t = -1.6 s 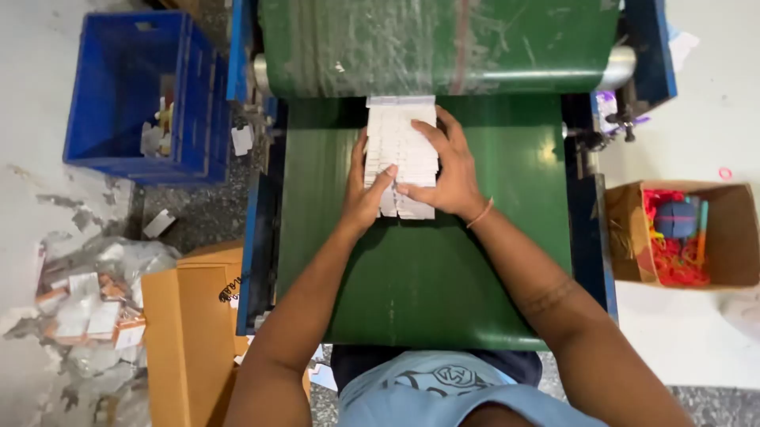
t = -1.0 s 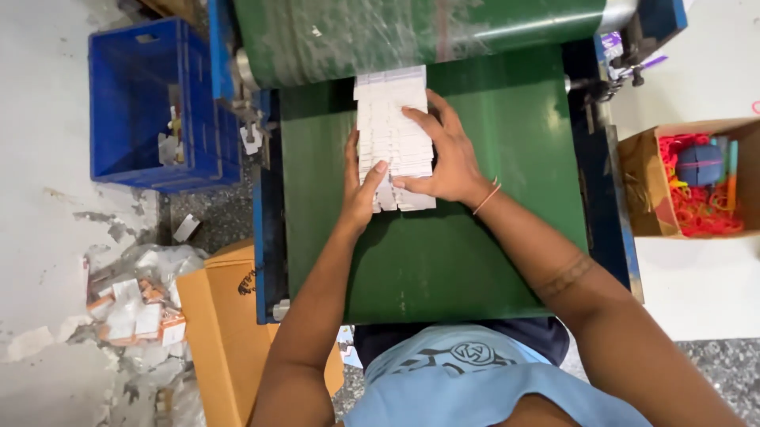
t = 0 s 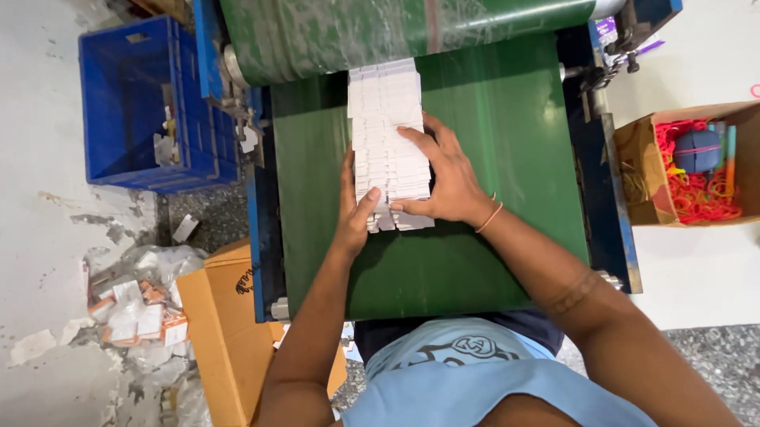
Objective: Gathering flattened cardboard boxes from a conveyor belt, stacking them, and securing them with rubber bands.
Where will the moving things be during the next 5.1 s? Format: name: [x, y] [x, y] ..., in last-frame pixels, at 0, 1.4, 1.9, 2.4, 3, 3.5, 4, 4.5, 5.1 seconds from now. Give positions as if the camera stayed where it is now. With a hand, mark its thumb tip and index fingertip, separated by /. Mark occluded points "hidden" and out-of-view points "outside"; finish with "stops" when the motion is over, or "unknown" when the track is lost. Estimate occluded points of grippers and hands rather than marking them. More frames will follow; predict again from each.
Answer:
stack of flattened white-and-blue cartons: [389, 152] [377, 166] [382, 175] [386, 177] [451, 177] [480, 143] [492, 116] [490, 129] [488, 146]
left hand: [378, 192]/[355, 150] [393, 209]/[348, 162] [386, 228]/[350, 187] [379, 193]/[346, 158] [429, 261]/[439, 195] [469, 226]/[459, 136] [497, 220]/[444, 118] [420, 171]/[364, 128] [391, 180]/[325, 148]
right hand: [395, 206]/[404, 130] [395, 229]/[406, 157] [393, 241]/[403, 168] [388, 179]/[392, 105] [455, 221]/[494, 137] [472, 224]/[484, 146] [460, 154]/[521, 59] [478, 161]/[525, 73] [479, 178]/[523, 94]

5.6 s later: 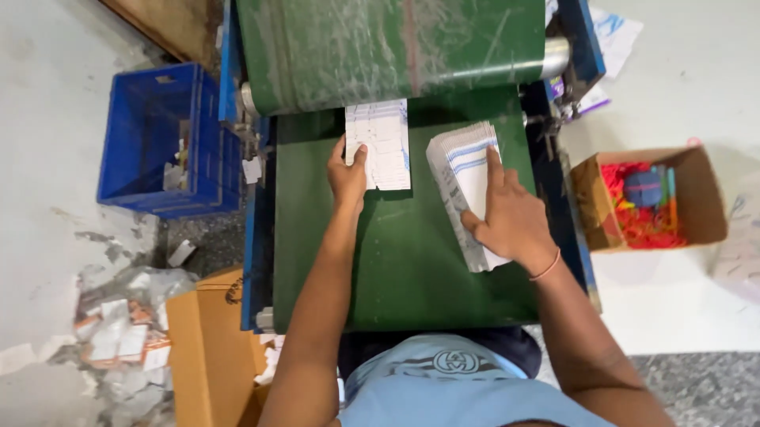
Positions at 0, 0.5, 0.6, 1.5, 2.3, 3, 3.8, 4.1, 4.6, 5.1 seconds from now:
stack of flattened white-and-blue cartons: [469, 192] [488, 201] [492, 202] [483, 155] [478, 166] [460, 260] [627, 327] [620, 316] [516, 271] [483, 279]
small batch of flattened cartons: [379, 148] [316, 190] [429, 221] hidden hidden hidden hidden hidden hidden hidden
left hand: [364, 147]/[353, 134] [301, 258]/[269, 225] [413, 267]/[411, 230] [474, 235]/[469, 145] [469, 260]/[447, 164] [447, 279]/[451, 249] [616, 192]/[612, 195] [633, 199]/[638, 195] [481, 256]/[484, 243] [388, 216]/[394, 210]
right hand: [465, 216]/[498, 147] [474, 226]/[517, 162] [473, 225]/[515, 167] [482, 229]/[493, 164] [464, 198]/[520, 126] [475, 303]/[485, 235] [633, 368]/[607, 323] [623, 360]/[596, 318] [544, 312]/[507, 271] [504, 323]/[475, 277]

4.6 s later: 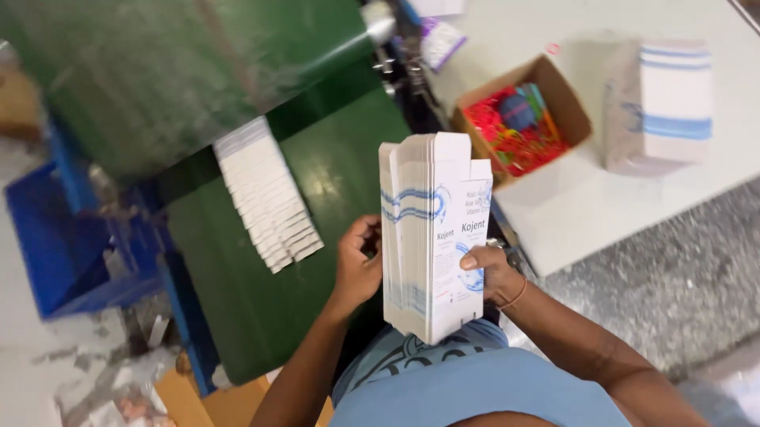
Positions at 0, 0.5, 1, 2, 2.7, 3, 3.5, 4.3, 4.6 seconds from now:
stack of flattened white-and-blue cartons: [435, 235] [360, 277] [229, 340] [269, 189] [336, 210] [375, 207] [602, 125] [633, 110] [633, 108]
red rubber band: hidden [325, 246] [292, 233] hidden hidden hidden hidden hidden hidden
left hand: [396, 236]/[394, 222] [301, 235]/[306, 226] [273, 273]/[284, 211] [339, 282]/[334, 291] [406, 270]/[394, 253] [430, 298]/[414, 243] [445, 305]/[445, 254] [451, 307]/[458, 273] [446, 310]/[451, 284]
right hand: [470, 262]/[429, 237] [436, 289]/[401, 256] [382, 307]/[353, 233] [355, 211]/[378, 123] [405, 250]/[403, 176] [435, 236]/[438, 166] [590, 165]/[635, 118] [591, 144]/[672, 98] [614, 131]/[685, 99]

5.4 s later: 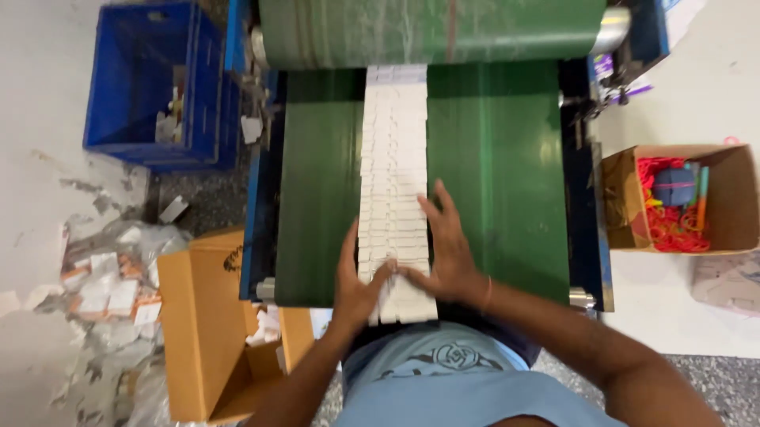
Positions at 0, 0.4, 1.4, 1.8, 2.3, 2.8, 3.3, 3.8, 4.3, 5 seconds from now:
stack of flattened white-and-blue cartons: [395, 202] [403, 149] [404, 144] [406, 145] [406, 151] [405, 159] [414, 154] [419, 146] [405, 139] [493, 138]
left hand: [392, 261]/[361, 221] [381, 141]/[371, 109] [382, 145]/[373, 118] [387, 149]/[371, 119] [387, 162]/[368, 129] [386, 174]/[368, 140] [393, 170]/[374, 142] [408, 142]/[390, 106] [396, 154]/[379, 122] [484, 230]/[489, 139]
right hand: [397, 267]/[421, 196] [405, 164]/[419, 94] [398, 178]/[418, 103] [401, 182]/[422, 108] [401, 195]/[421, 120] [400, 207]/[419, 130] [420, 195]/[436, 116] [421, 121]/[431, 72] [416, 143]/[427, 90] [516, 225]/[546, 121]

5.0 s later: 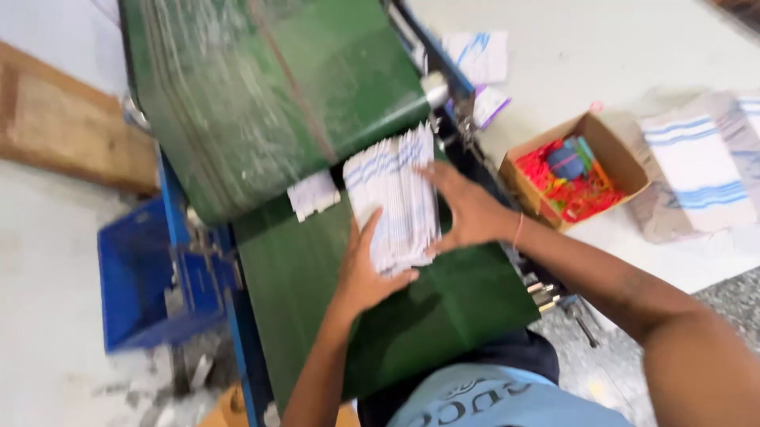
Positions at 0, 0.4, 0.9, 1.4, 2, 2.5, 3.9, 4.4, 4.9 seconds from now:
stack of flattened white-and-blue cartons: [394, 199] [405, 190] [401, 194] [403, 193] [398, 205] [404, 210] [404, 229] [381, 196] [381, 207]
small batch of flattened cartons: [313, 195] [313, 195] [313, 195] [313, 195] [313, 195] [313, 195] [313, 195] [325, 216] [320, 198]
left hand: [412, 280]/[377, 209] [419, 260]/[375, 190] [417, 265]/[375, 191] [445, 254]/[386, 184] [446, 266]/[380, 199] [447, 272]/[382, 203] [430, 297]/[387, 221] [364, 267]/[289, 240] [301, 214]/[263, 224]
right hand: [434, 266]/[415, 177] [433, 254]/[420, 177] [426, 261]/[408, 197] [399, 226]/[411, 143] [400, 227]/[406, 152] [404, 232]/[410, 159] [407, 247]/[401, 181] [378, 210]/[373, 146] [384, 221]/[381, 157]

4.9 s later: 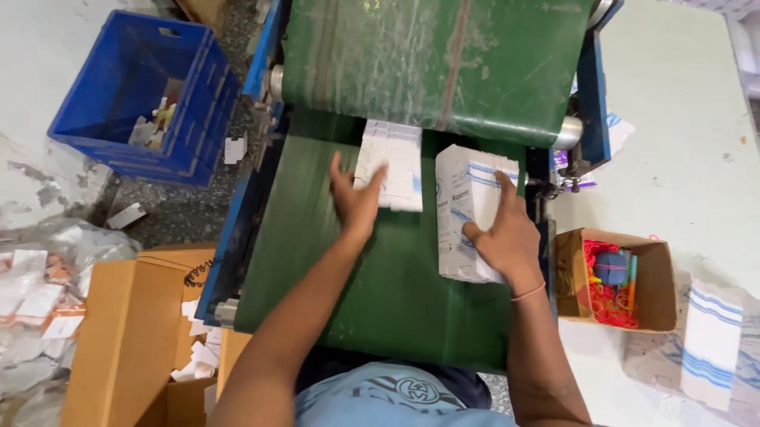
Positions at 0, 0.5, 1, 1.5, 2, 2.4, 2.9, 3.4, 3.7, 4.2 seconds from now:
stack of flattened white-and-blue cartons: [473, 213] [462, 224] [465, 226] [464, 199] [485, 188] [488, 193] [477, 199] [473, 203] [473, 210] [471, 218]
small batch of flattened cartons: [391, 166] [397, 156] [372, 208] hidden hidden hidden hidden hidden hidden hidden
left hand: [385, 170]/[336, 154] [381, 148]/[372, 135] [338, 261]/[335, 225] [444, 280]/[445, 197] [457, 270]/[470, 181] [461, 267]/[467, 181] [461, 282]/[456, 181] [407, 211]/[410, 202] [380, 158]/[381, 164] [389, 189]/[343, 158]
right hand: [467, 228]/[504, 172] [444, 237]/[480, 180] [452, 243]/[486, 187] [463, 288]/[484, 212] [467, 256]/[491, 199] [472, 255]/[502, 195] [459, 205]/[525, 157] [458, 213]/[516, 163] [460, 220]/[518, 170] [454, 232]/[514, 179]

